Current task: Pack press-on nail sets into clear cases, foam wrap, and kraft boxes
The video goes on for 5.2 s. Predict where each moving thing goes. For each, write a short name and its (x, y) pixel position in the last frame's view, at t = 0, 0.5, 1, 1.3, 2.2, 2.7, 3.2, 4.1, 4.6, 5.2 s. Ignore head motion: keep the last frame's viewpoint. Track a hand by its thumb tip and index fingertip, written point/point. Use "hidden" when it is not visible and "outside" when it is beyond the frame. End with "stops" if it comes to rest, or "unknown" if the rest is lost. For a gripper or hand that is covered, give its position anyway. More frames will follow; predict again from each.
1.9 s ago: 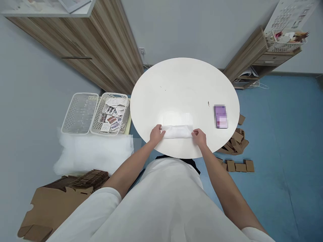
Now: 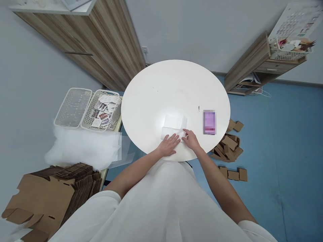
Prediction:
white foam-wrapped packet: (173, 131) (170, 132) (164, 133) (168, 129) (169, 129) (169, 132) (169, 134) (168, 132) (155, 127) (130, 112)
left hand: (176, 152)/(181, 140) (164, 143)/(154, 136) (160, 136)/(157, 134) (169, 137)/(168, 136) (168, 139)/(171, 132) (169, 144)/(171, 133) (166, 137)/(165, 135) (164, 137)/(161, 135) (150, 131)/(148, 128) (125, 117)/(125, 113)
right hand: (183, 138)/(182, 131) (176, 140)/(177, 128) (171, 141)/(171, 129) (170, 140)/(170, 129) (175, 136)/(172, 128) (172, 143)/(169, 134) (171, 134)/(172, 136) (176, 136)/(177, 132) (159, 132)/(161, 126) (132, 121)/(135, 112)

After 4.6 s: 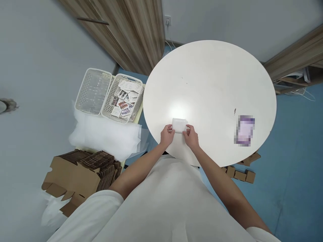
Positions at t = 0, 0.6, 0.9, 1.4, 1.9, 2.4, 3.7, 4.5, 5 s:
white foam-wrapped packet: (179, 126) (153, 105) (153, 103) stops
kraft cardboard mailer box: (71, 176) (71, 176) (71, 176) (71, 176) (71, 176) (71, 176) (84, 174) (76, 177) (71, 181)
left hand: (174, 130)/(171, 126) (147, 110)/(147, 104) (148, 109)/(147, 102) (151, 112)/(145, 100) (150, 119)/(145, 108) (143, 148)/(143, 141) (77, 208)/(74, 201) (81, 201)/(89, 199) (69, 220)/(79, 209)
right hand: (184, 132)/(186, 126) (154, 115)/(159, 105) (153, 113)/(159, 102) (152, 113)/(161, 101) (157, 127)/(160, 120) (157, 143)/(156, 139) (90, 169)/(91, 167) (86, 207)/(94, 199) (67, 189)/(80, 173)

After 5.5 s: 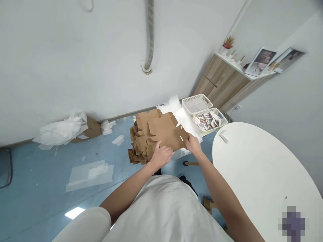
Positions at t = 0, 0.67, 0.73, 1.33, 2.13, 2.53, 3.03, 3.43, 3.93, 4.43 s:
kraft cardboard mailer box: (168, 133) (235, 161) (243, 165) (247, 181) (248, 175) (247, 175) (244, 174) (244, 175) (242, 175) (240, 176)
left hand: (173, 153)/(174, 152) (216, 160)/(206, 150) (221, 164)/(213, 156) (234, 167)/(234, 166) (230, 171)/(235, 168) (231, 169)/(233, 175) (231, 171)/(238, 172) (230, 174)/(246, 168) (228, 173)/(243, 171) (222, 165)/(225, 153)
right hand: (186, 138)/(184, 133) (270, 185)/(266, 176) (276, 192)/(272, 183) unknown

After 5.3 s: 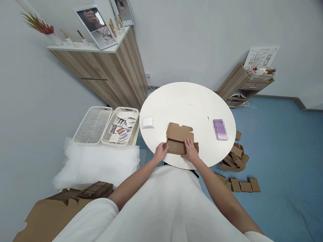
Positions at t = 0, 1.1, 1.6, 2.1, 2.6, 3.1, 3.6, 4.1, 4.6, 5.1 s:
kraft cardboard mailer box: (179, 140) (178, 142) (178, 141) (179, 141) (178, 141) (178, 140) (181, 139) (187, 131) (188, 130) (189, 129)
left hand: (167, 147)/(167, 145) (168, 148)/(166, 145) (172, 159)/(170, 140) (173, 159)/(170, 140) (174, 159)/(170, 139) (174, 157)/(167, 142) (176, 154)/(170, 142) (181, 147)/(178, 136) (183, 149)/(175, 135) (153, 135)/(145, 132)
right hand: (182, 156)/(185, 140) (183, 162)/(183, 141) (184, 159)/(184, 140) (195, 148)/(197, 146) (188, 150)/(189, 150) (190, 149)/(190, 149) (190, 145)/(192, 142) (200, 139)/(198, 136) (199, 141)/(200, 137) (181, 136)/(183, 128)

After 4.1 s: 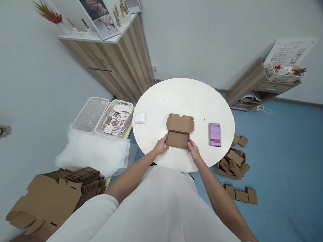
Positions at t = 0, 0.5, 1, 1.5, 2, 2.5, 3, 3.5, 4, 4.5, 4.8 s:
white foam-wrapped packet: (140, 118) (140, 118) (140, 118) (141, 119) (146, 124) (167, 133) (178, 138) stops
kraft cardboard mailer box: (179, 132) (180, 131) (180, 130) (180, 130) (180, 130) (180, 130) (180, 130) (180, 130) (180, 129) (179, 134) (178, 138)
left hand: (169, 147)/(168, 136) (170, 150)/(165, 135) (143, 131)/(136, 127) (138, 120)/(135, 116) (140, 125)/(141, 120) (161, 134)/(159, 129) (173, 140)/(174, 135) (172, 138)/(173, 135) (163, 120)/(168, 123) (157, 125)/(170, 128) (157, 126)/(169, 129)
right hand: (189, 143)/(190, 139) (188, 144)/(191, 139) (166, 137)/(171, 129) (145, 121)/(151, 119) (147, 123)/(151, 120) (170, 134)/(174, 129) (184, 142)/(183, 139) (185, 139)/(185, 135) (199, 126)/(193, 124) (201, 133)/(191, 129) (199, 134)/(190, 133)

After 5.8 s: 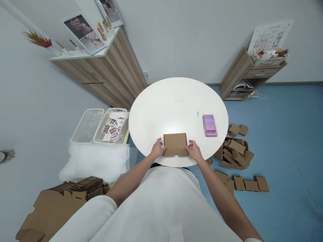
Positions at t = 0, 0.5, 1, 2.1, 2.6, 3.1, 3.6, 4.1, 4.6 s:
kraft cardboard mailer box: (175, 145) (176, 144) (174, 137) (173, 135) (173, 140) (170, 144) (170, 146) (169, 148) (211, 150)
left hand: (166, 147)/(161, 139) (165, 148)/(163, 140) (168, 145)/(164, 134) (162, 134)/(162, 130) (161, 144)/(161, 138) (160, 149)/(159, 146) (160, 147)/(161, 141) (159, 142)/(162, 141) (202, 146)/(200, 139)
right hand: (187, 147)/(189, 141) (185, 151)/(189, 142) (184, 141)/(188, 134) (183, 134)/(183, 131) (183, 145)/(183, 138) (179, 153)/(182, 144) (176, 152)/(181, 145) (176, 149)/(181, 145) (223, 158)/(226, 153)

